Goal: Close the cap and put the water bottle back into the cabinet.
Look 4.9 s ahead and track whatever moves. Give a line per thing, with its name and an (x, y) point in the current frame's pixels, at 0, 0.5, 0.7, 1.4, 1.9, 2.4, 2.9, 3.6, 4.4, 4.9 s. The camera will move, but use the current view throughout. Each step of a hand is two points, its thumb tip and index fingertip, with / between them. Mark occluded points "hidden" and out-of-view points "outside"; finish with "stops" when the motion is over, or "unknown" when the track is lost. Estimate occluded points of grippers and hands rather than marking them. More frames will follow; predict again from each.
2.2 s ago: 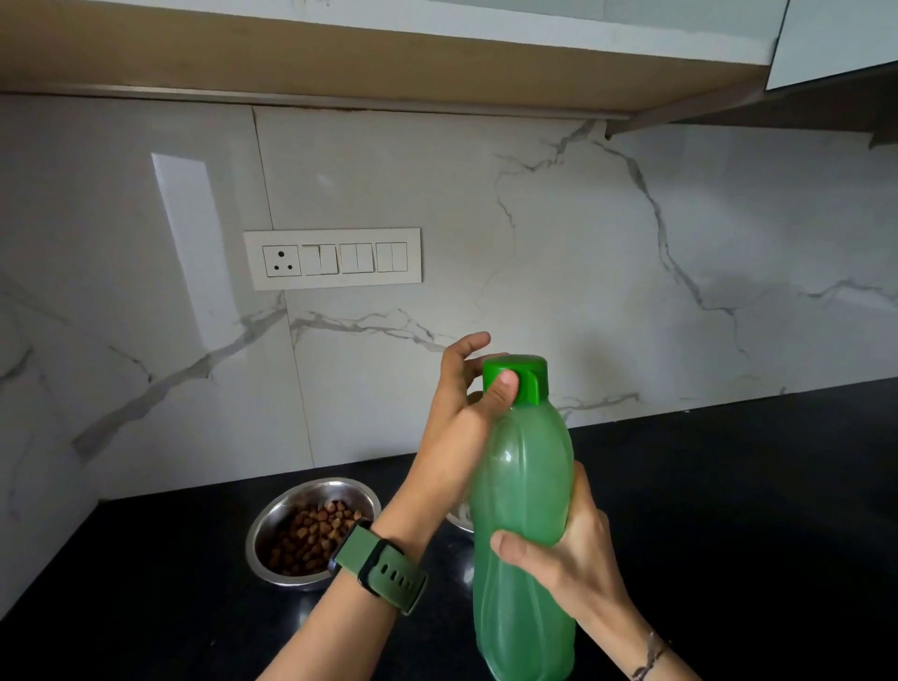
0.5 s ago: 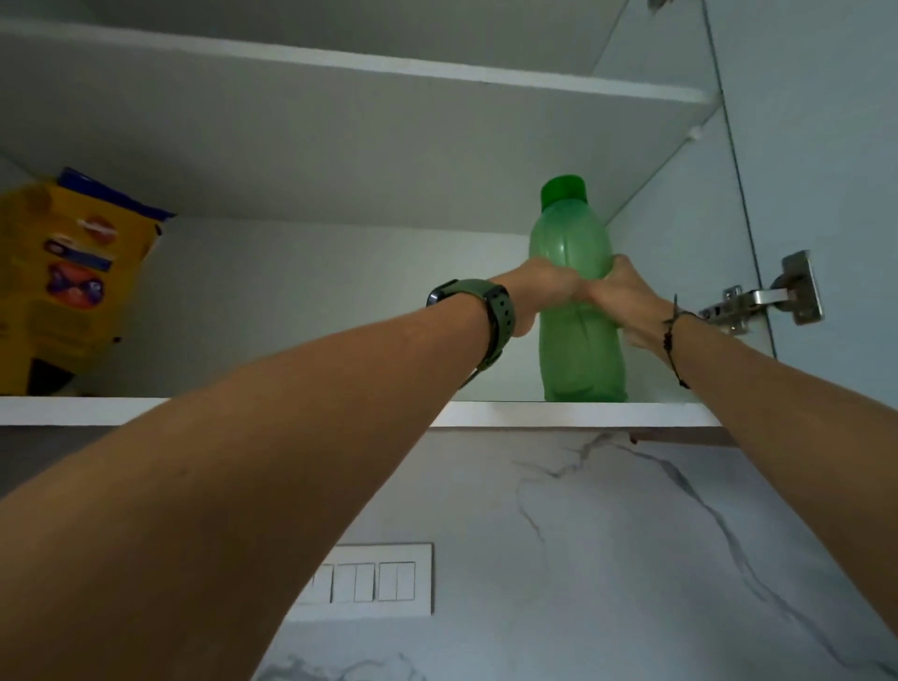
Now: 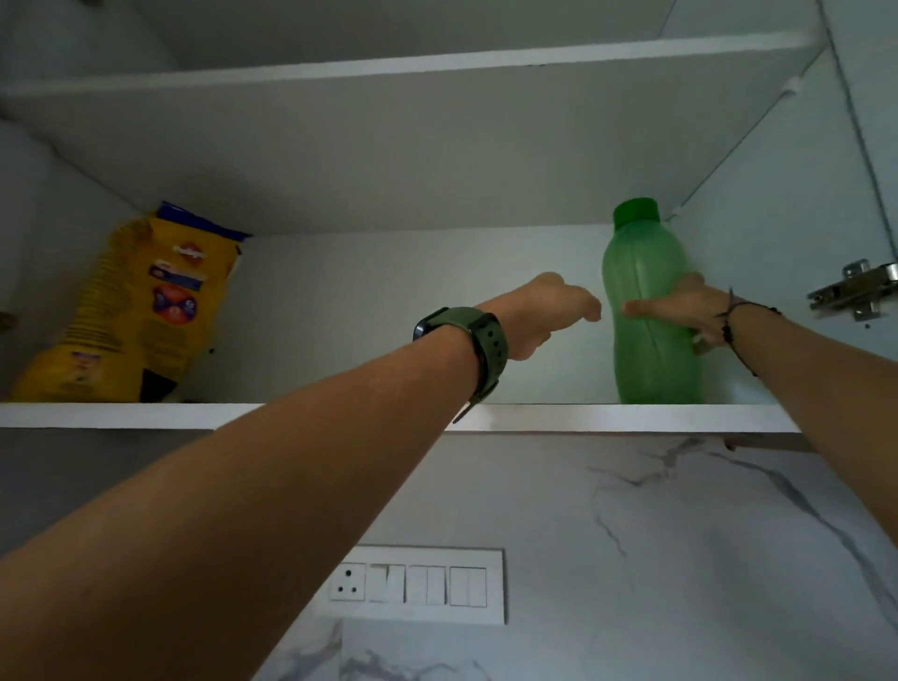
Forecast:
cabinet door with WS 19 label: hidden outside outside outside hidden hidden outside (1, 149) (125, 206) (125, 206)

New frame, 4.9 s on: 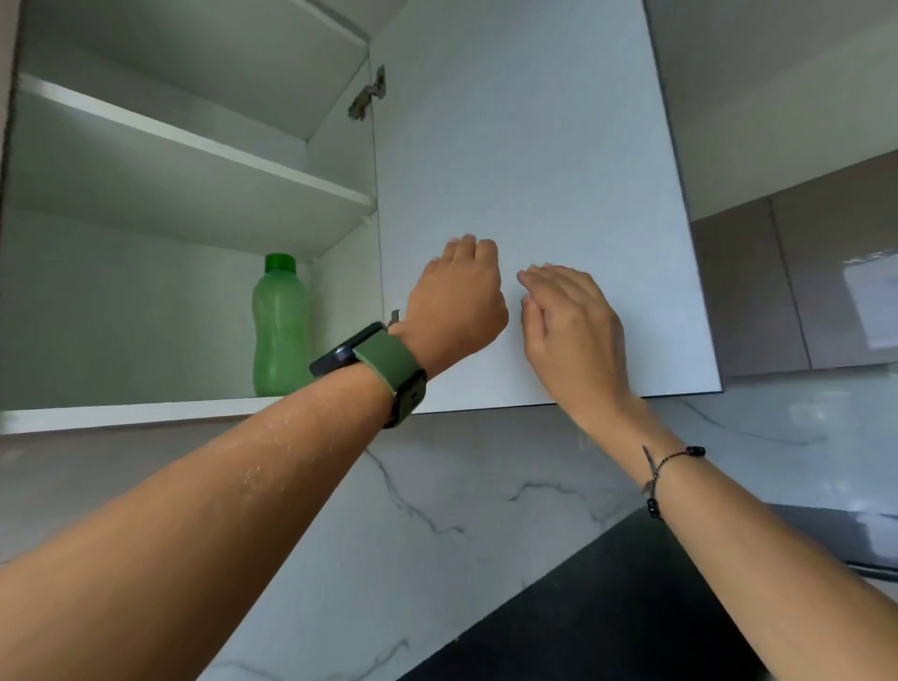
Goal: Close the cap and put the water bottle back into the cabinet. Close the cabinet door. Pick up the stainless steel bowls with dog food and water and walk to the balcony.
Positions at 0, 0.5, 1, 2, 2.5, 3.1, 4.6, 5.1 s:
cabinet door with instruction sheet: (533, 208) (509, 203) (483, 184) (252, 238) (230, 273) (198, 370) hidden hidden
left hand: (478, 286)/(482, 249) (739, 259)/(697, 294) (640, 257)/(606, 264) outside outside/(3, 332) outside/(2, 507) outside outside
right hand: (537, 293)/(524, 281) (699, 327)/(692, 301) (605, 322)/(611, 312) outside/(32, 337) outside/(6, 370) (47, 610)/(63, 535) outside outside

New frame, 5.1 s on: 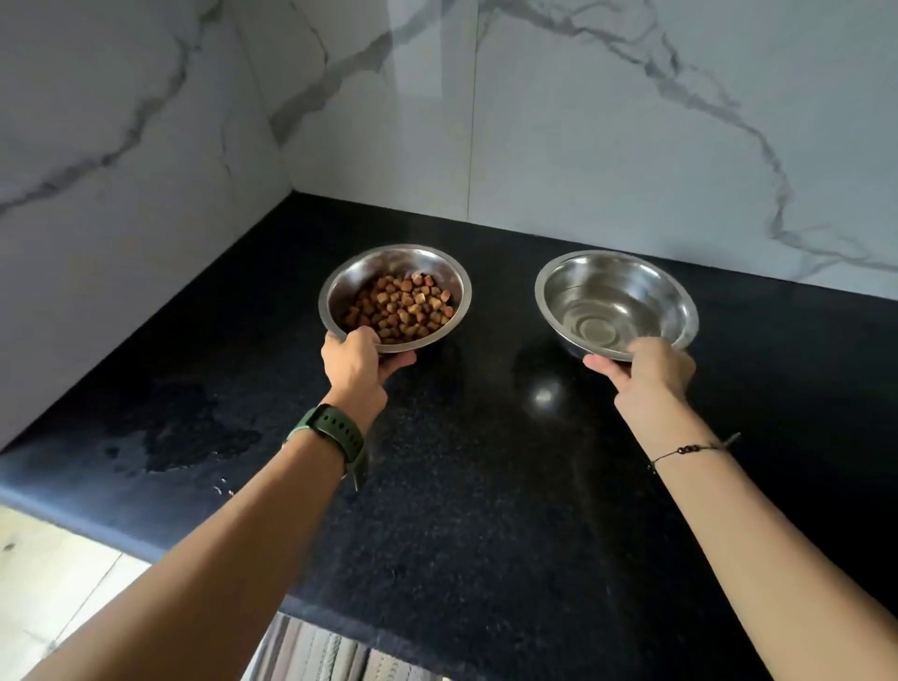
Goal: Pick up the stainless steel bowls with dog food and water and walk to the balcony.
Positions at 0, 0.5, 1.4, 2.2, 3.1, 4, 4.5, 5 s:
steel bowl of dog food: (396, 299) (139, 440) hidden outside outside outside outside outside
steel bowl of water: (616, 305) (469, 423) outside outside outside outside outside outside
left hand: (374, 343)/(359, 321) (114, 520)/(84, 464) unknown
right hand: (618, 354)/(641, 335) (511, 439)/(517, 392) outside outside outside outside outside outside

